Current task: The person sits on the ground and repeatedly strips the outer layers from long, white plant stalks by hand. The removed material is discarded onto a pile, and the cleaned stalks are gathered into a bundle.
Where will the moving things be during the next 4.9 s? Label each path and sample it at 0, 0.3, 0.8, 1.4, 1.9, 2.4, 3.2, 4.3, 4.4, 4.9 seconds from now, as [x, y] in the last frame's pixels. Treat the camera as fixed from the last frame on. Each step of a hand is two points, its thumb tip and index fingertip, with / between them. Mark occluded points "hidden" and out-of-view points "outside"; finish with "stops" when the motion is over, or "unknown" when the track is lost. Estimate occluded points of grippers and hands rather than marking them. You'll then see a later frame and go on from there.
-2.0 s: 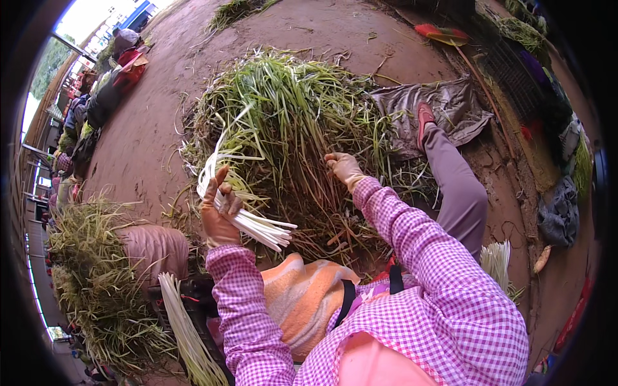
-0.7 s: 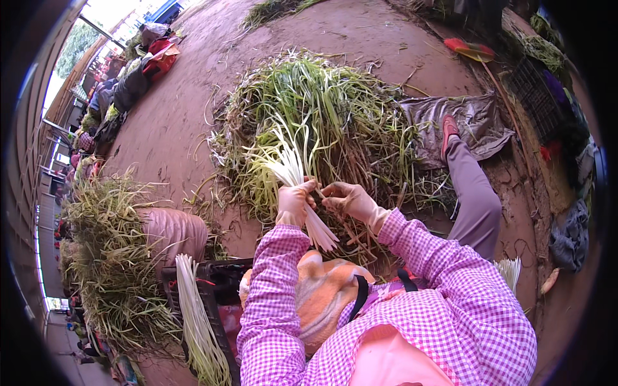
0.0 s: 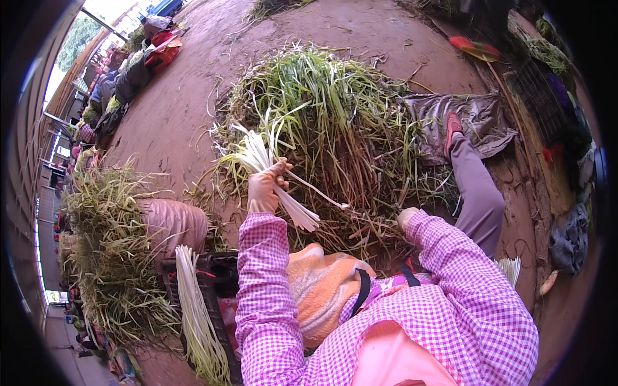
bundle of peeled white stalks: [271, 180] [293, 186] [303, 189] [301, 189] [288, 183] [291, 186] [273, 179] [271, 169] [268, 169] [277, 176]
long leafy stalk: [289, 174] [309, 180] [313, 179] [311, 178] [301, 177] [303, 182] [291, 175] hidden hidden hidden
left hand: [280, 160]/[283, 162] [306, 167]/[307, 170] [315, 174]/[315, 174] [315, 175]/[314, 176] [299, 166]/[300, 167] [295, 166]/[303, 169] [276, 158]/[284, 159] [276, 155]/[281, 146] [270, 156]/[272, 145] [280, 157]/[288, 153]
right hand: [406, 228]/[404, 224] [330, 160]/[327, 159] [320, 154]/[320, 161] [345, 181]/[342, 186] [336, 227]/[335, 235] [340, 213]/[341, 216] [338, 210]/[335, 199] [349, 166]/[356, 163] [350, 165]/[356, 162] [346, 190]/[347, 185]

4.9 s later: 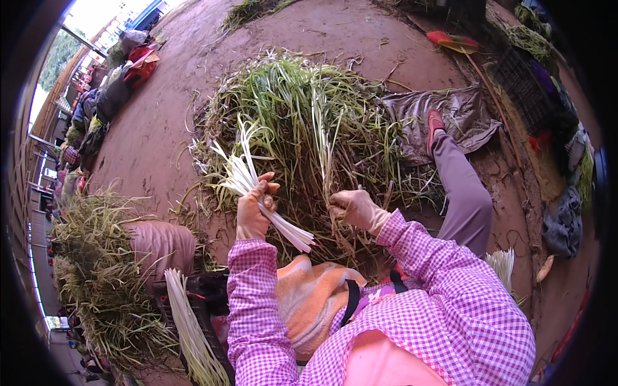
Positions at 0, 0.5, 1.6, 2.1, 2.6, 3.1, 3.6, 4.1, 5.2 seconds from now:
bundle of peeled white stalks: [260, 200] [247, 198] [280, 203] [276, 203] [276, 204] [274, 203] [249, 203] [239, 201] [281, 207]
long leafy stalk: [327, 183] [304, 197] [292, 195] [289, 197] [288, 195] [285, 196] [264, 195] [255, 195] [294, 211]
left hand: [261, 179]/[269, 174] [250, 183]/[257, 179] [297, 189]/[292, 187] [292, 190]/[286, 186] [294, 191]/[288, 188] [289, 191]/[284, 186] [258, 183]/[258, 179] [245, 180]/[248, 176] [293, 190]/[298, 197]
right hand: [332, 206]/[333, 201] [322, 242]/[299, 226] [310, 194]/[317, 188] [304, 209]/[309, 207] [314, 190]/[316, 184] [312, 185]/[310, 189] [315, 242]/[312, 236] [323, 215]/[311, 200] [304, 224]/[300, 229]

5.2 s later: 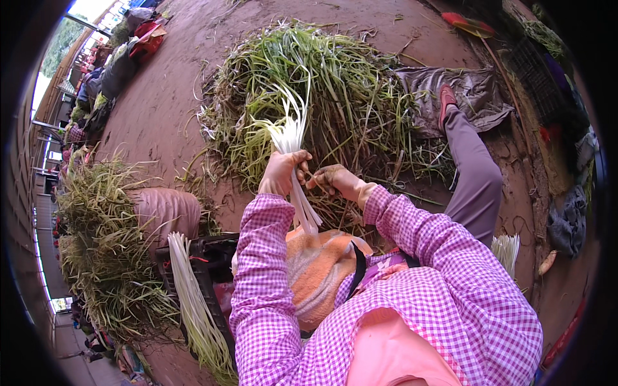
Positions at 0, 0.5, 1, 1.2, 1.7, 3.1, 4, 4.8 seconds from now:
bundle of peeled white stalks: [291, 166] [265, 162] [283, 163] [241, 152] [269, 156] [253, 158] [294, 167] [292, 163]
long leafy stalk: [303, 171] [281, 162] hidden hidden hidden hidden hidden hidden
long leafy stalk: hidden hidden hidden hidden hidden [344, 153] [310, 154] [322, 153]
left hand: [304, 149]/[308, 157] [272, 141]/[282, 144] [286, 141]/[293, 138] [235, 132]/[240, 124] [274, 134]/[281, 128] [257, 136]/[266, 134] [311, 153]/[309, 149] [311, 152]/[307, 148]
right hand: [313, 185]/[308, 191] [361, 207]/[356, 198] [316, 202]/[311, 207] [364, 160]/[361, 160] [361, 163]/[357, 162] [358, 192]/[359, 185] [336, 192]/[333, 182] [345, 130]/[341, 134]

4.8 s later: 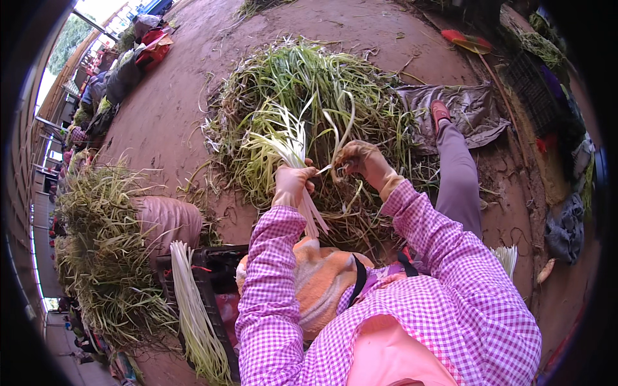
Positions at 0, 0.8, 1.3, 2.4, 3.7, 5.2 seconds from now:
bundle of peeled white stalks: [297, 178] [290, 175] [278, 172] [264, 173] [285, 177] [276, 175]
long leafy stalk: [326, 168] [322, 171] [305, 163] [286, 164] [311, 188] [292, 178]
left hand: [315, 167]/[311, 164] [303, 162]/[302, 160] [290, 159]/[287, 156] [276, 158]/[275, 156] [295, 190]/[289, 187] [278, 154]/[286, 159]
right hand: [349, 146]/[345, 151] [327, 177]/[326, 175] [343, 178]/[340, 159] [393, 212]/[395, 210] [364, 124]/[356, 130] [394, 237]/[393, 235]

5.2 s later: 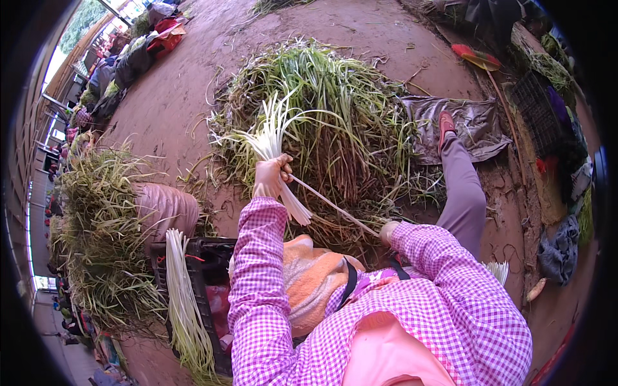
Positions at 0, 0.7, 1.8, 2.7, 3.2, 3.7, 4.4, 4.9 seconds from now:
bundle of peeled white stalks: [276, 172] [281, 174] [281, 170] [294, 178] [278, 171] [283, 172] [295, 155] [290, 169]
long leafy stalk: [292, 177] [318, 169] hidden hidden hidden hidden hidden hidden
long leafy stalk: hidden hidden [341, 170] [314, 180] [302, 171] [312, 182] [316, 190] [311, 186]
left hand: [281, 152]/[287, 158] [287, 156]/[295, 155] [290, 149]/[297, 153] [306, 164]/[303, 162] [287, 157]/[291, 157] [295, 155]/[294, 154] [315, 158]/[315, 161] [291, 149]/[292, 151]
right hand: [387, 244]/[386, 242] [326, 205]/[325, 204] [338, 177]/[337, 166] [324, 180]/[329, 182] [358, 189]/[357, 183] [318, 191]/[314, 194] [313, 189]/[309, 188] [352, 243]/[353, 239]

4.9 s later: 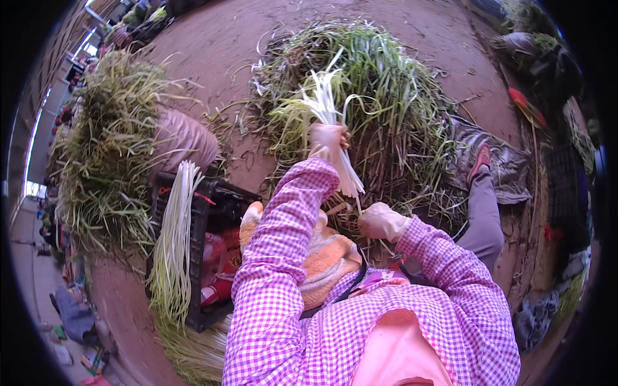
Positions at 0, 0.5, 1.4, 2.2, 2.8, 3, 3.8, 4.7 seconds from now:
bundle of peeled white stalks: [333, 140] [331, 146] [339, 163] [337, 167] [317, 141] [331, 146] [301, 124] [309, 128]
long leafy stalk: [348, 164] [345, 143] [358, 154] [357, 158] [341, 143] [342, 137] hidden hidden
left hand: [341, 122]/[341, 124] [346, 127]/[346, 128] [354, 156]/[357, 157] [350, 156]/[357, 161] [329, 121]/[336, 126] [337, 130]/[348, 134] [302, 91]/[313, 103] [313, 106]/[318, 104]
right hand: [367, 234]/[368, 230] [405, 217]/[405, 215] [371, 141]/[365, 129] [368, 154]/[364, 159] [357, 196]/[352, 199] [354, 204]/[350, 196] [411, 190]/[412, 184] [373, 178]/[370, 173]

